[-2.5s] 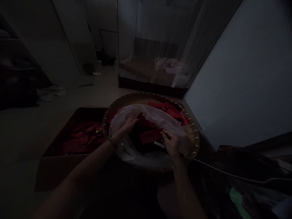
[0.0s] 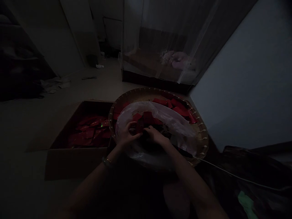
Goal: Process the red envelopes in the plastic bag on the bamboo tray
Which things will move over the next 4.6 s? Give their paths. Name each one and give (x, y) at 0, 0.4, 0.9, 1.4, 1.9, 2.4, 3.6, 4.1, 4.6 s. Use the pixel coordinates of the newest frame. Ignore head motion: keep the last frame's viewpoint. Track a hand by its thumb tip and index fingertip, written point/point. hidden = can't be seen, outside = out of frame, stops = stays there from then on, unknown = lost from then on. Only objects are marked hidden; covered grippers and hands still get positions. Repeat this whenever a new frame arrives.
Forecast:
red foil pouch: (139, 127) (135, 128) (136, 128) (140, 128) (141, 129) (146, 134) (151, 141) (150, 144) (152, 141)
left hand: (142, 133)/(137, 123) (141, 133)/(137, 123) (141, 133)/(138, 123) (142, 134)/(138, 124) (143, 136)/(140, 125) (147, 140)/(146, 128) (156, 135)/(159, 136) (151, 137)/(151, 137) (155, 136)/(157, 135)
right hand: (148, 140)/(143, 130) (145, 145)/(139, 136) (144, 141)/(140, 136) (151, 139)/(146, 135) (153, 140)/(147, 134) (161, 137)/(159, 131) (173, 136)/(173, 130) (170, 135)/(169, 130) (161, 128)/(159, 124)

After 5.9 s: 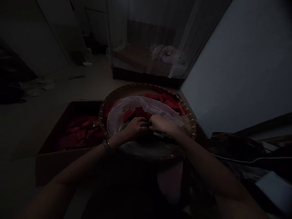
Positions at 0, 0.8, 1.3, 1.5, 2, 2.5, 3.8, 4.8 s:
left hand: (147, 131)/(150, 132) (147, 129)/(148, 128) (147, 130)/(146, 129) (146, 131)/(148, 128) (144, 128)/(148, 124) (143, 129)/(147, 122) (142, 126)/(143, 116) (142, 145)/(146, 138)
right hand: (151, 128)/(150, 128) (151, 129)/(147, 124) (152, 136)/(149, 131) (152, 133)/(150, 133) (150, 132)/(148, 131) (148, 129)/(148, 131) (158, 120)/(157, 120) (147, 122)/(149, 123)

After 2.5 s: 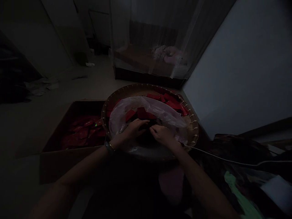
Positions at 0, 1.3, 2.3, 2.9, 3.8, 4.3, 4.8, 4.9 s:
red foil pouch: (146, 134) (147, 131) (148, 135) (149, 134) (147, 127) (155, 133) stops
left hand: (145, 129)/(149, 122) (144, 126)/(145, 116) (144, 145)/(148, 139) (147, 143)/(150, 137) (146, 130)/(146, 126) (156, 136)/(155, 132) (152, 142)/(153, 143) (152, 141)/(152, 142)
right hand: (150, 129)/(150, 132) (159, 120)/(159, 120) (149, 122)/(151, 124) (146, 123)/(151, 127) (161, 138)/(161, 130) (158, 130)/(158, 125) (161, 129)/(159, 125) (163, 129)/(161, 125)

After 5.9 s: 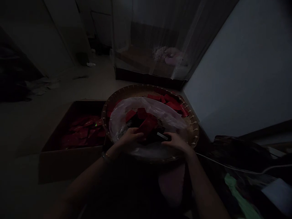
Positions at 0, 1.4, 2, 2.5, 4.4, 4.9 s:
red foil pouch: hidden hidden (147, 130) (146, 132) (144, 130) (134, 125)
left hand: (146, 135)/(145, 134) (135, 120)/(136, 120) (144, 134)/(144, 132) (144, 134)/(144, 132) (142, 134)/(145, 125) (137, 128)/(137, 119)

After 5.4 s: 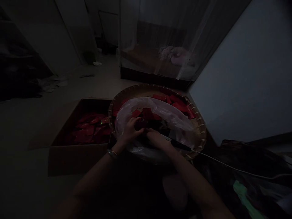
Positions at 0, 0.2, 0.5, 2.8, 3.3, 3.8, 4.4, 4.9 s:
red foil pouch: (140, 125) (140, 124) (141, 124) (146, 132) stops
right hand: (148, 139)/(140, 134) (149, 141)/(142, 134) (149, 138)/(143, 134) (153, 129)/(146, 126) (149, 125)/(144, 120) (150, 126)/(147, 123) (149, 124)/(148, 122) (149, 127)/(147, 122)

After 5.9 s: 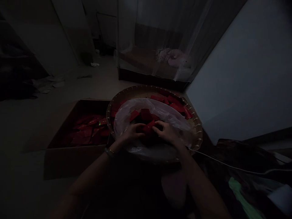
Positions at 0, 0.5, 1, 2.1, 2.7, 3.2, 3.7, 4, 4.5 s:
red foil pouch: (149, 129) (150, 133) (150, 133) (151, 133) (150, 126) (158, 137) (157, 136) (156, 136) (151, 127)
black corded heat sealer: (179, 145) (179, 145) (179, 145) (179, 145) (172, 141) (176, 138) (175, 138) (175, 138) (172, 140)
left hand: (145, 135)/(146, 125) (146, 140)/(149, 133) (151, 141)/(153, 135) (153, 142)/(153, 137) (150, 140)/(151, 133) (159, 148)/(162, 140) (159, 146)/(160, 139) (159, 146)/(161, 139) (152, 138)/(151, 133)
right hand: (153, 127)/(151, 125) (154, 127)/(152, 128) (153, 129)/(149, 130) (151, 125)/(151, 125) (164, 144)/(163, 136) (163, 132)/(163, 127) (163, 133)/(163, 127) (163, 131)/(163, 126) (164, 143)/(164, 133)

